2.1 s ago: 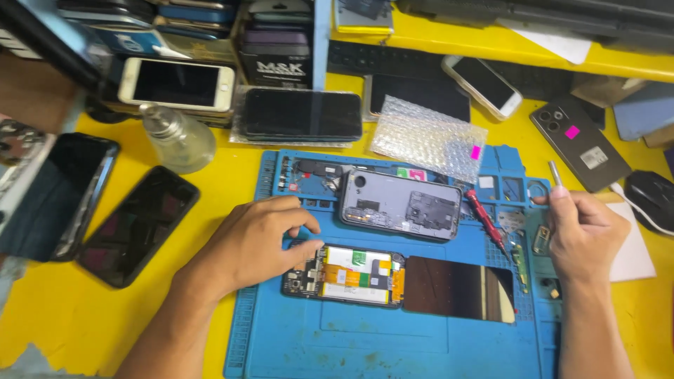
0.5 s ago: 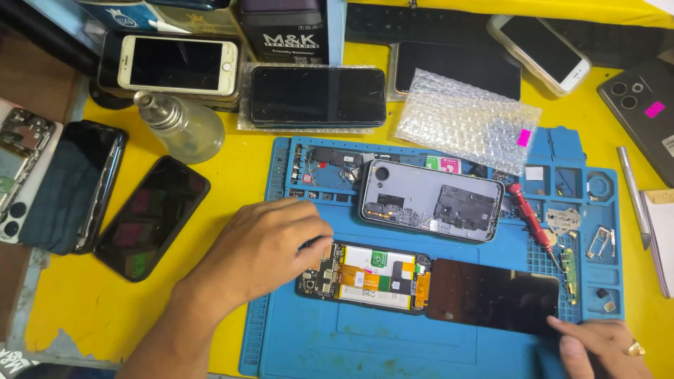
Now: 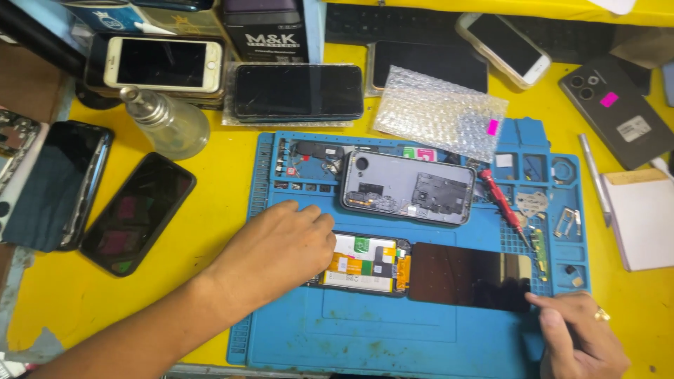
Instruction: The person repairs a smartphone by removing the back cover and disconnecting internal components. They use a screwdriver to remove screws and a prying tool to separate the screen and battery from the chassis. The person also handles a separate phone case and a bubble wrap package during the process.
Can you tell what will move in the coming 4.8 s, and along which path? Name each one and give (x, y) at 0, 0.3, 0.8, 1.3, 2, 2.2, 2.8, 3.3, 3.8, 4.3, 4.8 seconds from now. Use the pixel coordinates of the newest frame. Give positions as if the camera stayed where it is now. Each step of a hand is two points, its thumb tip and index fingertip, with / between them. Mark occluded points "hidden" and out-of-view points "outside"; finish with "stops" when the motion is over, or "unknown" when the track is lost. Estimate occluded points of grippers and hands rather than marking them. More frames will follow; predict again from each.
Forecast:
left hand: (303, 241)/(307, 256) (305, 240)/(307, 260) (308, 237)/(305, 265) (296, 261)/(300, 274) (308, 264)/(304, 279) (309, 265)/(305, 282) (298, 262)/(303, 267) (302, 255)/(304, 266) (305, 254)/(306, 272) (325, 208)/(316, 211) (299, 184)/(301, 179)
right hand: (546, 306)/(537, 295) (547, 308)/(531, 301) (551, 310)/(533, 306) (553, 305)/(542, 297) (556, 305)/(541, 301) (557, 305)/(541, 300) (556, 302)/(546, 294) (556, 302)/(546, 294) (555, 304)/(544, 297) (464, 316)/(470, 257) (469, 312)/(466, 260)

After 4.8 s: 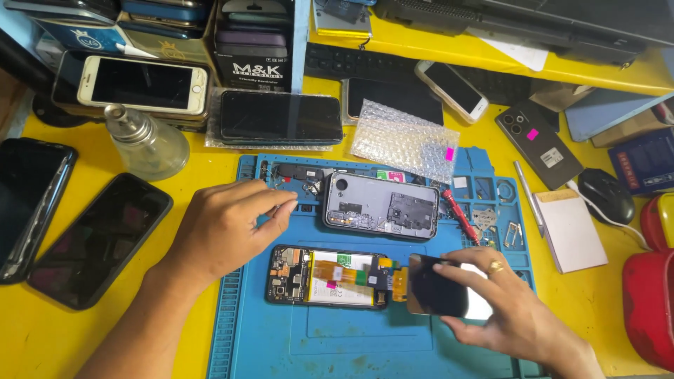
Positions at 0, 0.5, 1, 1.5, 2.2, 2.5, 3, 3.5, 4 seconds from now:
opened phone chassis with white battery: (326, 278) (329, 279) (327, 277) (337, 273) (345, 275) (363, 317) (364, 316) (363, 318) (356, 316)
black phone screen with orange flex cable: (451, 287) (621, 220) (430, 145) (424, 157) stops
left hand: (290, 204)/(292, 199) (330, 255)/(329, 256) (321, 252)/(312, 262) (343, 255)/(338, 278) (338, 303)/(332, 248) (352, 352)/(358, 284) (351, 356)/(356, 286) (352, 357)/(357, 284) (361, 276)/(375, 312)
right hand: (444, 318)/(440, 269) (604, 250)/(618, 191) (429, 171)/(425, 136) (406, 235)/(398, 208) (357, 256)/(354, 252) (382, 288)/(376, 286) (372, 292)/(368, 284) (385, 290)/(371, 285) (398, 312)/(384, 303)

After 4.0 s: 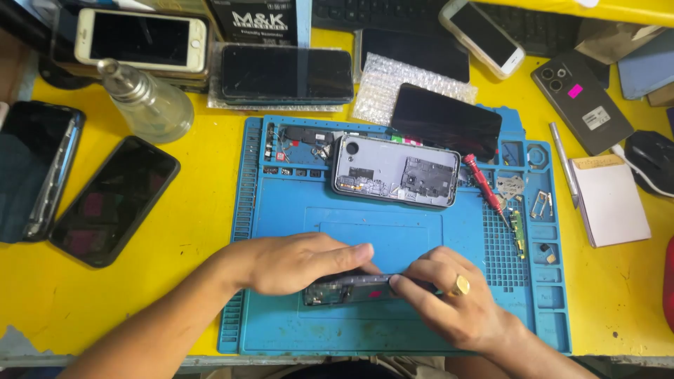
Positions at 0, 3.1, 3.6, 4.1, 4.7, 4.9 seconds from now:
opened phone chassis with white battery: (366, 288) (374, 255) (371, 258) (370, 264) (392, 274) (392, 273)
left hand: (370, 250)/(386, 286) (379, 254)/(396, 241) (367, 221)/(400, 222) (353, 212)/(403, 201) (403, 272)/(411, 234) (406, 266)/(415, 237)
right hand: (410, 287)/(395, 277) (434, 257)/(457, 269) unknown

